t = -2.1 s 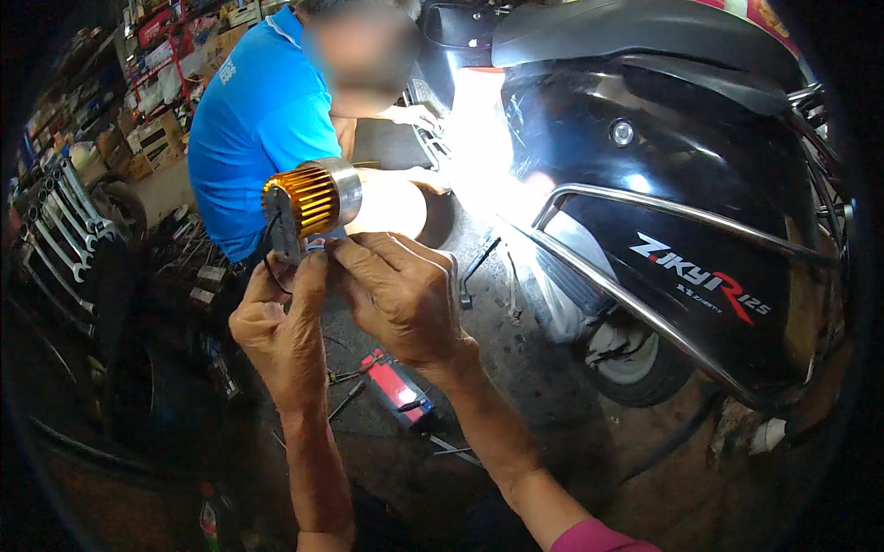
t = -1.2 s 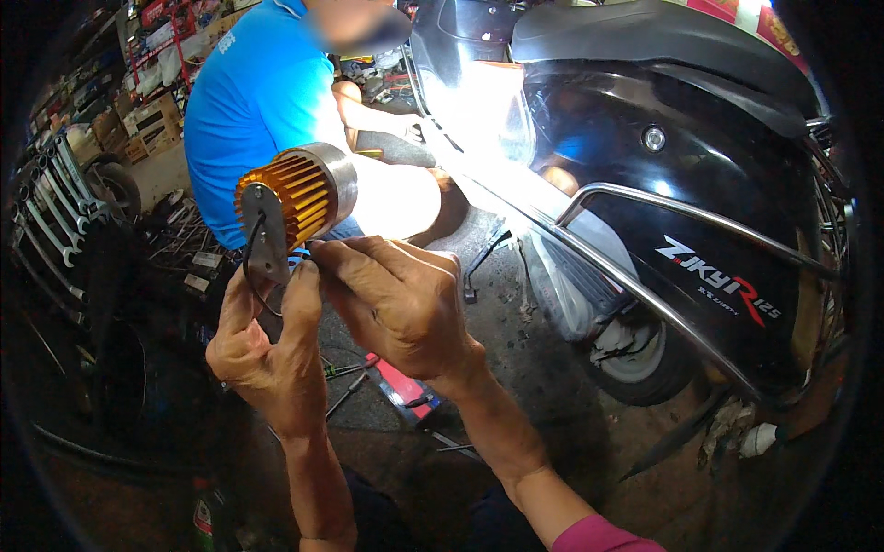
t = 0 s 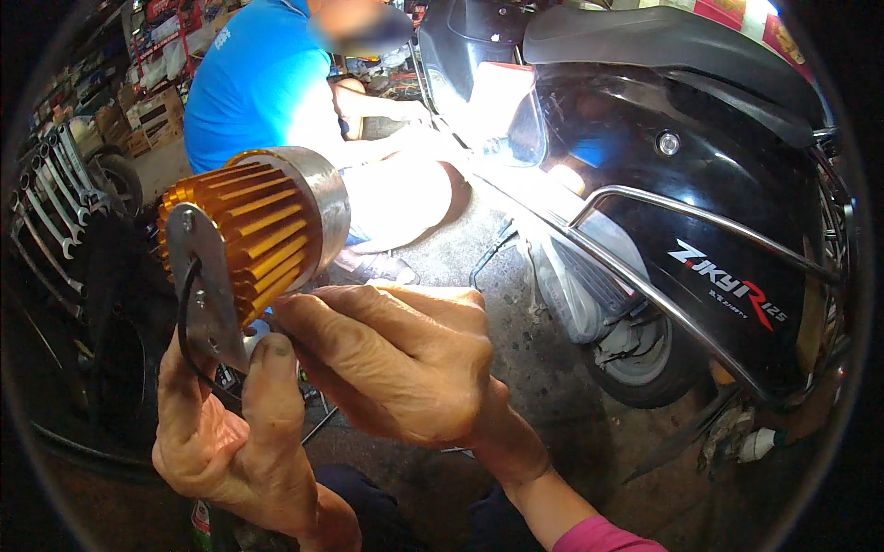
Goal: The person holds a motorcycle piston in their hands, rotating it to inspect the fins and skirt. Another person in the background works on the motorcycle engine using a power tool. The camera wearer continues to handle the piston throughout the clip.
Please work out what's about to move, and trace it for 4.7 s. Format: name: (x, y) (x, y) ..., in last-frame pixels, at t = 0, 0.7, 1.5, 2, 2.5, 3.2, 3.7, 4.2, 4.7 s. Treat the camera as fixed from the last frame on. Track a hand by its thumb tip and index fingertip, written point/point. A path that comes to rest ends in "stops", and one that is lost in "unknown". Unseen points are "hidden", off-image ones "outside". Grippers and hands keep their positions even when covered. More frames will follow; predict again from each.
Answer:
orange finned LED lamp: (253, 237) (262, 233) (275, 234) (289, 226) (308, 216) (357, 211) (334, 219) stops
left hand: (253, 342)/(228, 309) (262, 340)/(236, 301) (277, 349)/(246, 306) (309, 342)/(237, 291) (321, 320)/(260, 271) (358, 312)/(297, 266) (355, 321)/(272, 277) (360, 318)/(271, 273) (359, 323)/(267, 279)
right hand: (311, 355)/(296, 290) (324, 332)/(305, 290) (341, 340)/(313, 293) (352, 333)/(332, 286) (358, 319)/(348, 266) (390, 316)/(389, 281) (391, 325)/(375, 270) (385, 321)/(378, 267) (382, 329)/(376, 273)

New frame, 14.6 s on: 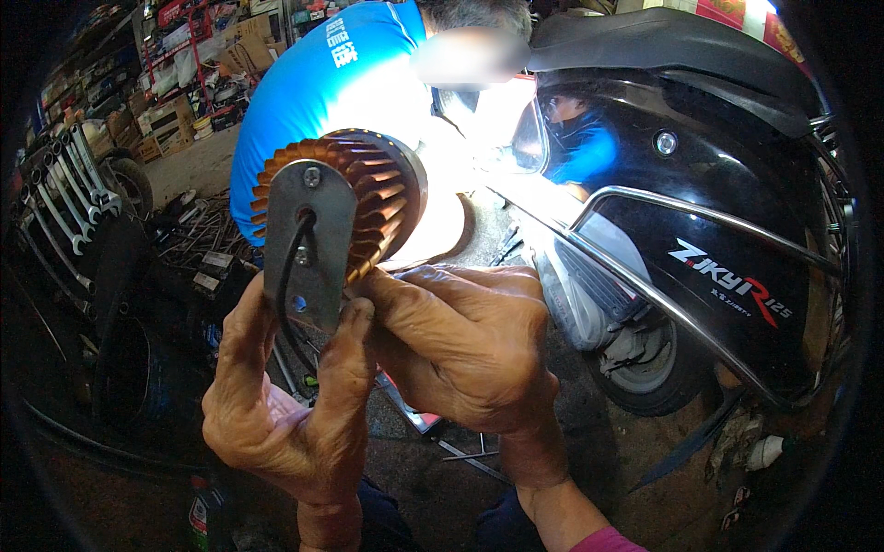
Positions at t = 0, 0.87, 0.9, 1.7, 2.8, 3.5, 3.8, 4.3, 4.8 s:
right hand: (370, 326)/(367, 276) (371, 325)/(368, 271) (371, 326)/(366, 269) (373, 327)/(364, 272) (370, 322)/(367, 276) (372, 325)/(364, 272) (374, 323)/(362, 275) (363, 325)/(350, 269) (368, 316)/(356, 269)

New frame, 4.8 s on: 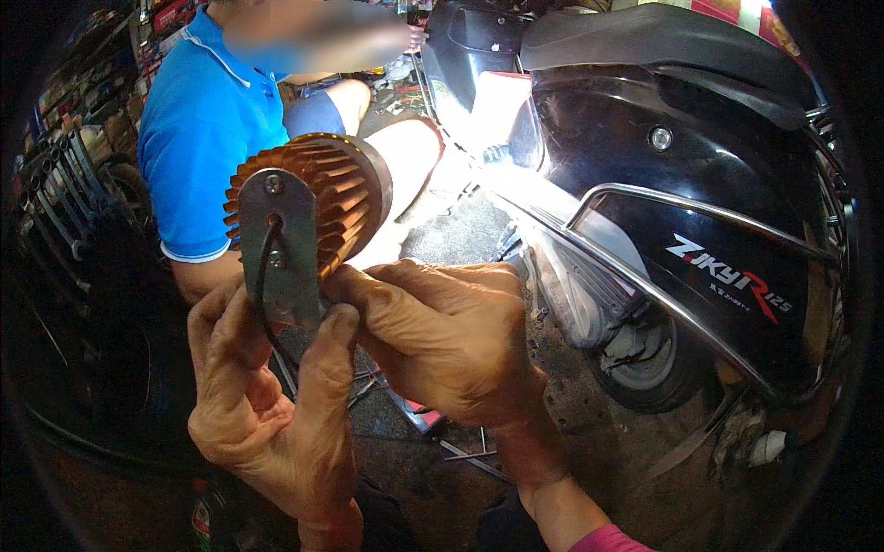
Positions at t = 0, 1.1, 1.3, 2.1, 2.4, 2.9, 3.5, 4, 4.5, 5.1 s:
orange finned LED lamp: (305, 213) (321, 227) (322, 226) (282, 201) (334, 203) (314, 221) (318, 215) stops
left hand: (338, 326)/(265, 268) (341, 332)/(272, 290) (333, 332)/(270, 286) (302, 303)/(263, 275) (333, 306)/(275, 264) (334, 331)/(272, 283) (339, 322)/(278, 278) (336, 327)/(271, 284) (338, 326)/(269, 282) (344, 326)/(272, 280)
right hand: (355, 318)/(340, 271) (367, 339)/(361, 294) (361, 338)/(348, 280) (330, 309)/(340, 295) (371, 325)/(372, 259) (366, 333)/(363, 283) (351, 329)/(346, 263) (364, 324)/(362, 285) (358, 326)/(355, 278) (362, 322)/(362, 284)

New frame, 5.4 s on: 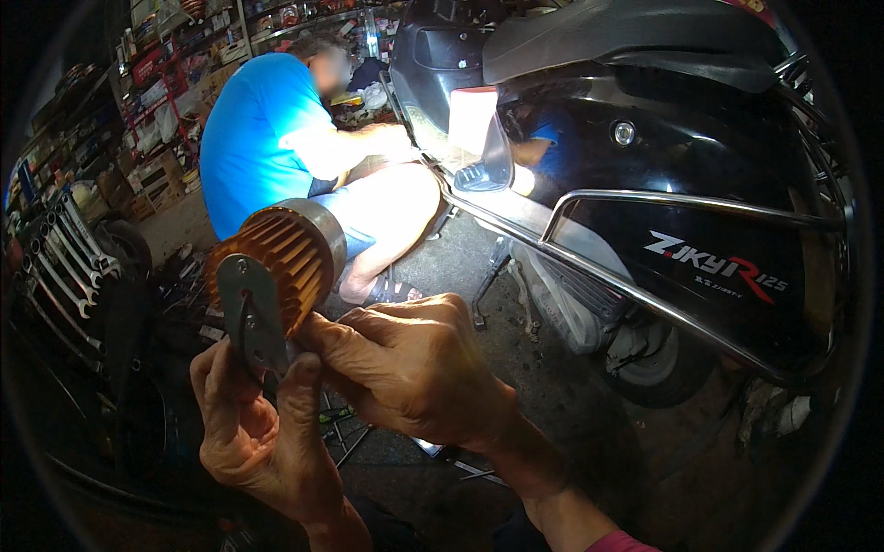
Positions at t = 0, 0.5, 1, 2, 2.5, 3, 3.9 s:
left hand: (310, 360)/(245, 328) (313, 360)/(243, 327) (311, 360)/(246, 327) (309, 360)/(249, 328) (311, 361)/(246, 328) (308, 364)/(245, 331) (286, 368)/(242, 332)

